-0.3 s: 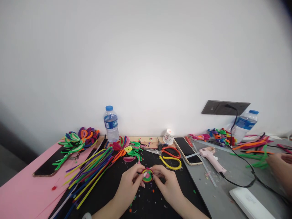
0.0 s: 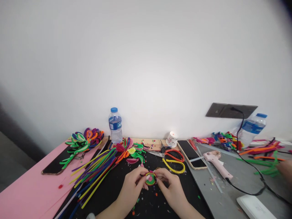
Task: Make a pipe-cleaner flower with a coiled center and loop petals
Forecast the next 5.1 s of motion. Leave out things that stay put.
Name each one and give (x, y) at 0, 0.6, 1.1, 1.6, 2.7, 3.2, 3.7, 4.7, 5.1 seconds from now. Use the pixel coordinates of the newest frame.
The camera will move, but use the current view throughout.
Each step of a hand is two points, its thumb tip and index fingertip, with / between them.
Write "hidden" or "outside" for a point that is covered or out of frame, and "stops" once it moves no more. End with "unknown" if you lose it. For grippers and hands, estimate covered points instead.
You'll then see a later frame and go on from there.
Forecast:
multicolored pipe-cleaner coil: (151, 178) (151, 178) (150, 179) (151, 179) (151, 178) (151, 179) (150, 179) (154, 170) (154, 172)
left hand: (148, 175)/(150, 176) (149, 175)/(150, 174) (149, 176)/(150, 176) (149, 175)/(151, 175) (148, 175)/(150, 175) (149, 175)/(150, 175) (148, 176)/(150, 175) (149, 176)/(149, 166) (150, 180)/(151, 173)
right hand: (156, 178)/(153, 176) (156, 178)/(153, 174) (156, 178)/(153, 175) (156, 178)/(154, 175) (156, 178)/(154, 175) (156, 178)/(154, 175) (156, 178)/(154, 175) (160, 173)/(158, 169) (158, 172)/(160, 171)

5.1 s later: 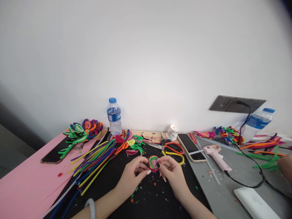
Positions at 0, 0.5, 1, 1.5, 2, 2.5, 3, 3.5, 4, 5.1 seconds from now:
multicolored pipe-cleaner coil: (154, 163) (153, 165) (154, 166) (154, 168) (153, 168) (154, 167) (154, 167) (155, 167) (155, 172) (155, 171)
left hand: (149, 171)/(150, 164) (149, 172)/(150, 168) (150, 174)/(151, 168) (149, 172)/(149, 168) (149, 173)/(150, 169) (149, 173)/(150, 168) (149, 172)/(150, 168) (150, 172)/(152, 166) (151, 178)/(153, 171) (150, 178)/(153, 168)
right hand: (158, 163)/(159, 162) (156, 166)/(155, 166) (157, 165)/(159, 173) (155, 169)/(157, 175) (155, 169)/(156, 174) (155, 169)/(156, 173) (155, 168)/(156, 173) (157, 166)/(155, 170) (155, 167)/(155, 178) (155, 167)/(155, 177)

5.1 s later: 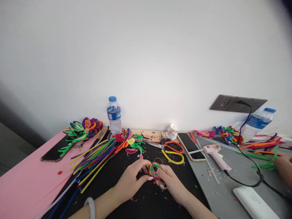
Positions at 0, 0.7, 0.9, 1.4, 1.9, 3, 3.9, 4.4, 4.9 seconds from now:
multicolored pipe-cleaner coil: (155, 170) (154, 170) (154, 171) (154, 170) (154, 170) (155, 167) stops
left hand: (150, 177)/(153, 167) (151, 177)/(153, 167) (150, 177)/(152, 167) (150, 176)/(152, 166) (150, 176)/(152, 166) (150, 174)/(151, 158) (150, 173)/(153, 176) (153, 187)/(155, 187) (149, 173)/(152, 176)
right hand: (155, 166)/(155, 176) (154, 167)/(155, 176) (154, 167)/(155, 176) (154, 167)/(155, 176) (154, 167)/(155, 176) (157, 163)/(157, 173) (156, 163)/(158, 173) (158, 160)/(159, 171) (157, 162)/(158, 174)

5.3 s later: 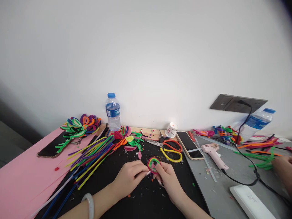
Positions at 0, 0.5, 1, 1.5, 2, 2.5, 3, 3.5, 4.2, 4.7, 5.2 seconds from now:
multicolored pipe-cleaner coil: (154, 165) (154, 166) (154, 165) (155, 163) (150, 162) (143, 157) (143, 157) (145, 157) stops
pink hot glue gun: (214, 155) (214, 155) (214, 155) (214, 155) (214, 155) (212, 152) (213, 152) (197, 142) (164, 161) stops
left hand: (148, 171)/(150, 174) (147, 173)/(149, 177) (147, 173)/(151, 175) (149, 178)/(151, 181) (148, 164)/(147, 158) (141, 157)/(142, 151) (141, 157)/(142, 152) (143, 158)/(144, 152) (145, 161)/(146, 154) stops
right hand: (154, 161)/(154, 176) (154, 162)/(155, 177) (153, 161)/(156, 175) (156, 159)/(157, 172) (158, 159)/(158, 172) (209, 150)/(216, 146) (210, 154)/(220, 154) (190, 147)/(188, 143) (162, 169)/(162, 169) stops

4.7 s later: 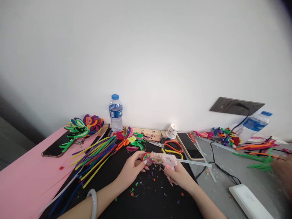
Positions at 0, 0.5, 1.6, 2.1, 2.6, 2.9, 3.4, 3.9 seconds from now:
multicolored pipe-cleaner coil: (147, 159) (148, 159) (143, 154) (142, 154) (147, 166) (148, 173) (148, 175) (148, 173)
pink hot glue gun: (166, 161) (166, 161) (191, 143) (212, 149) (212, 152) (212, 155) stops
pink pipe-cleaner loop petal: (132, 148) (132, 148) (132, 148) (132, 148) (132, 148) (132, 148) (132, 147) (160, 149)
left hand: (147, 161)/(148, 155) (147, 161)/(148, 155) (142, 155)/(143, 149) (141, 154)/(142, 149) (146, 167)/(149, 161) (146, 173)/(150, 168) (145, 177)/(150, 171) (148, 172)/(151, 169)
right hand: (163, 167)/(165, 170) (163, 168)/(165, 170) (187, 148)/(186, 153) (210, 152)/(214, 153) unknown

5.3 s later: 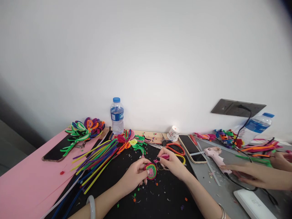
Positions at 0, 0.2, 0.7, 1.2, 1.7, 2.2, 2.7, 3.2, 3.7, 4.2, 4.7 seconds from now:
pink pipe-cleaner loop petal: (164, 157) (163, 159) (161, 159) (160, 160) (159, 162) (158, 159) (157, 161) stops
right hand: (158, 158)/(161, 159) (156, 161)/(158, 163) (157, 163)/(158, 162) (157, 163)/(159, 164) (156, 164)/(159, 167) (155, 163)/(155, 163) (154, 164)/(157, 170) stops

